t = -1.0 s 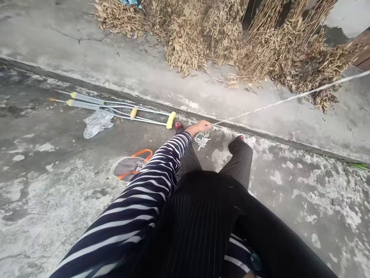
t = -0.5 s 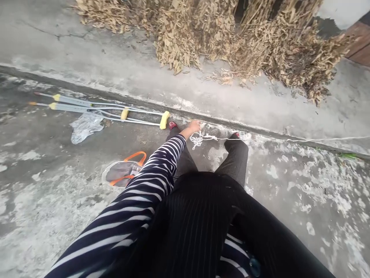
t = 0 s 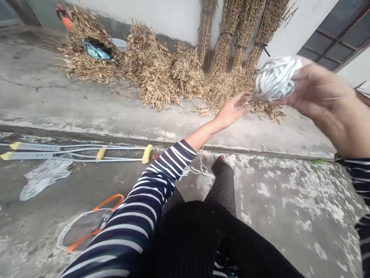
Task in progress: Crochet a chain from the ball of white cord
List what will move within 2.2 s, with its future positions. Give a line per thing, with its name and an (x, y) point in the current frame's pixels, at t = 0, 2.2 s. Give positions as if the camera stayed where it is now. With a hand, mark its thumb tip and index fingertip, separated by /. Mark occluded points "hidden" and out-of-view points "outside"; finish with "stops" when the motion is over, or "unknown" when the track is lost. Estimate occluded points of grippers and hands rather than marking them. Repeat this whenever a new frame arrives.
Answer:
ball of white cord with loose end: (276, 79) (277, 144)
left hand: (247, 104)/(249, 97) (199, 156)/(198, 162)

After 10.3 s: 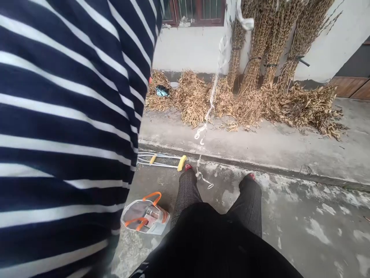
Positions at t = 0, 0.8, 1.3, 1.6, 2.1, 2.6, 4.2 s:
ball of white cord with loose end: hidden outside (286, 161) (267, 157) (269, 155) (264, 171) (290, 151)

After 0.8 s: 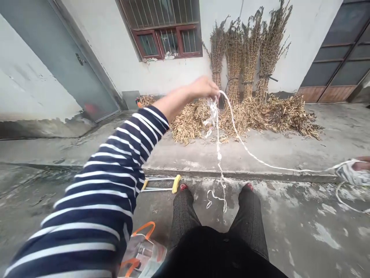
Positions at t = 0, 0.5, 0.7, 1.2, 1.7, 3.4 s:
ball of white cord with loose end: (353, 172) (270, 164) (254, 163) (255, 161) (254, 178) (270, 155)
left hand: (219, 93)/(219, 97) (239, 146)/(237, 149) (239, 151)/(238, 155) (230, 156)/(231, 156) (242, 169)/(240, 172) (257, 162)/(259, 163)

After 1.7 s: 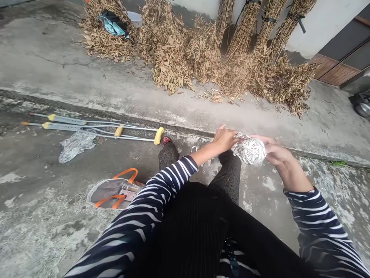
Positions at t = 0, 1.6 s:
ball of white cord with loose end: (251, 150) (284, 133)
left hand: (239, 138)/(235, 140) (263, 137)/(262, 138)
right hand: (259, 152)/(246, 141) (295, 134)/(276, 123)

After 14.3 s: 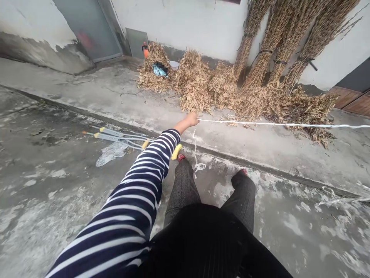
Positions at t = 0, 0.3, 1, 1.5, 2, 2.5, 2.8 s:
ball of white cord with loose end: (254, 123) (266, 121) (319, 115) (255, 147) (260, 163) (275, 174) (272, 169)

